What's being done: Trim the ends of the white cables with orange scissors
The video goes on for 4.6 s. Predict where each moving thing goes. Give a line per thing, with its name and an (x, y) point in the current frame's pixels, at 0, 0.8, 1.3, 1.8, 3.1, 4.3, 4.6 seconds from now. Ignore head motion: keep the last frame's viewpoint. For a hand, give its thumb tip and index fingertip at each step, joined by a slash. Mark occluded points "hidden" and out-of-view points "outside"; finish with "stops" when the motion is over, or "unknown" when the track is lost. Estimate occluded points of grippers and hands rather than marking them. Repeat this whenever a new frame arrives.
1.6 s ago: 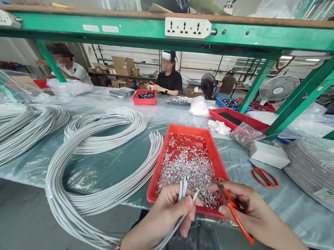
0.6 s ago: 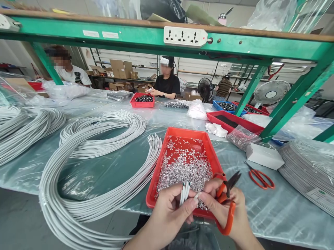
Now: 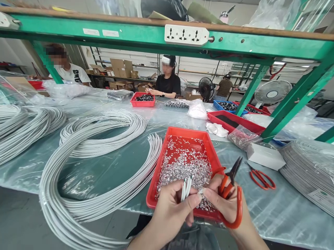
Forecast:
orange-handled scissors: (230, 188) (221, 192) (235, 181) (210, 208) (225, 198) (218, 175) (223, 200)
bunch of white cables: (186, 191) (185, 193) (179, 185) (176, 184) (191, 199) (183, 185) (175, 187)
left hand: (201, 195)/(196, 201) (195, 192)/(190, 203) (189, 184)/(187, 190) (189, 184)/(183, 189) (200, 207)/(198, 217) (189, 185)/(192, 193) (190, 182)/(187, 188)
right hand: (204, 190)/(212, 201) (196, 191)/(202, 194) (217, 187)/(219, 175) (222, 247)/(204, 195) (199, 218)/(204, 207) (210, 179)/(212, 176) (224, 213)/(215, 182)

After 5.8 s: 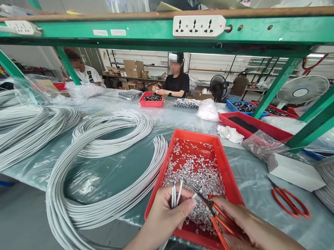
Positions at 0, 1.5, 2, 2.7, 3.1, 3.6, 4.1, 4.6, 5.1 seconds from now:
orange-handled scissors: hidden hidden hidden (233, 225) (233, 216) (226, 224) (231, 242) (223, 237) (237, 220)
bunch of white cables: (176, 197) hidden hidden (185, 221) (182, 215) (184, 210) (184, 218) (182, 215) (180, 216)

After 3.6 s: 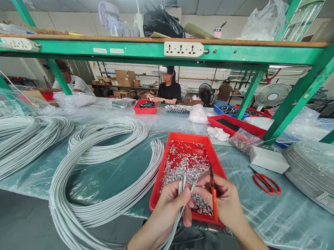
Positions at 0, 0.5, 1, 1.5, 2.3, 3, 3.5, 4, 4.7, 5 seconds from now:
orange-handled scissors: (213, 193) (217, 204) (212, 203) (222, 193) (212, 214) (211, 212) (213, 215) (223, 202) (220, 195) (215, 184)
bunch of white cables: (183, 189) (183, 194) (181, 193) (180, 193) (180, 196) (176, 191) (180, 195) (178, 190) (187, 199) (187, 190)
left hand: (191, 188)/(192, 201) (194, 195)/(195, 208) (194, 192)/(192, 209) (191, 192)/(190, 207) (192, 194)/(191, 208) (190, 188)/(191, 201) (193, 192)/(192, 206) (192, 188)/(192, 203) (203, 201)/(199, 218) (199, 192)/(197, 196)
right hand: (194, 190)/(199, 189) (197, 197)/(198, 198) (206, 199)/(197, 196) (210, 190)/(210, 185) outside/(207, 200) (219, 247)/(204, 196) outside/(206, 199) (207, 205)/(205, 189) (198, 193)/(200, 199) (201, 187)/(200, 182)

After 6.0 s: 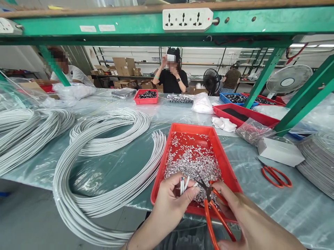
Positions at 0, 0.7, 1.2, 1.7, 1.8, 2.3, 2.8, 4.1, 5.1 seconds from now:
orange-handled scissors: (211, 203) (211, 204) (212, 205) (218, 203) (237, 195) (214, 206) (227, 182) (231, 183) (220, 207)
left hand: (198, 185)/(192, 191) (200, 188)/(194, 192) (199, 186)/(192, 190) (200, 190)/(196, 194) (196, 185)/(193, 189) (200, 189)/(199, 193) (203, 188)/(199, 192) (194, 185)/(204, 189) (201, 191)/(201, 198)
right hand: (222, 236)/(207, 186) (220, 226)/(209, 187) (221, 238)/(207, 190) (221, 214)/(216, 183) (224, 207)/(224, 179) (224, 236)/(209, 192) (215, 186)/(219, 170) (229, 198)/(219, 170) (229, 222)/(211, 191)

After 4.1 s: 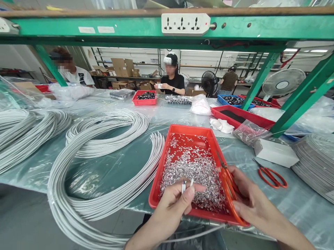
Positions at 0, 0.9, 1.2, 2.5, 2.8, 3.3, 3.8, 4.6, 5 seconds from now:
orange-handled scissors: (229, 185) (218, 208) (224, 208) (219, 183) (226, 193) (221, 184) (226, 193) (233, 182) (210, 200)
bunch of white cables: (186, 188) (184, 191) (185, 196) (190, 193) (193, 198) (187, 191) (188, 191) (185, 190) (177, 185)
left hand: (193, 187)/(203, 190) (200, 192)/(199, 199) (194, 193)/(197, 212) (205, 194)/(198, 202) (202, 196)/(204, 212) (200, 188)/(196, 204) (204, 194)/(196, 196) (191, 194)/(192, 195) (192, 183)/(186, 191)
right hand: (226, 199)/(217, 172) (226, 224)/(209, 193) (230, 214)/(213, 193) (203, 188)/(206, 199) (200, 200)/(204, 203) (201, 188)/(200, 196) (200, 191)/(200, 196) (230, 183)/(222, 166) (218, 225)/(205, 194)

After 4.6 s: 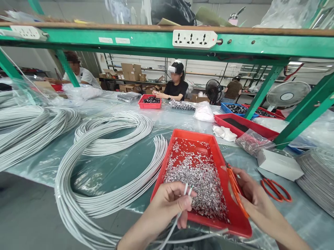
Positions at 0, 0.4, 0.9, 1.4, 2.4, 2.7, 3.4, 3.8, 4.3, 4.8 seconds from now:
orange-handled scissors: (235, 189) (211, 205) (214, 208) (218, 214) (225, 189) (227, 195) (222, 178) (220, 202) (213, 211) (220, 205)
bunch of white cables: (187, 193) (179, 187) (180, 190) (186, 193) (185, 190) (187, 192) (197, 195) (194, 189) (194, 191) (193, 189)
left hand: (194, 197)/(193, 199) (194, 186)/(188, 194) (197, 192)/(192, 195) (193, 196)/(192, 208) (201, 192)/(196, 202) (201, 195)/(196, 204) (199, 197)/(207, 196) (198, 192)/(192, 201) (198, 194)/(194, 201) (198, 191)/(192, 197)
right hand: (232, 190)/(224, 173) (219, 230)/(207, 198) (221, 225)/(207, 195) (229, 228)/(211, 202) (203, 188)/(201, 193) (201, 194)/(208, 198) (218, 178)/(215, 165) (222, 227)/(213, 183) (220, 247)/(207, 197) (222, 228)/(214, 188)

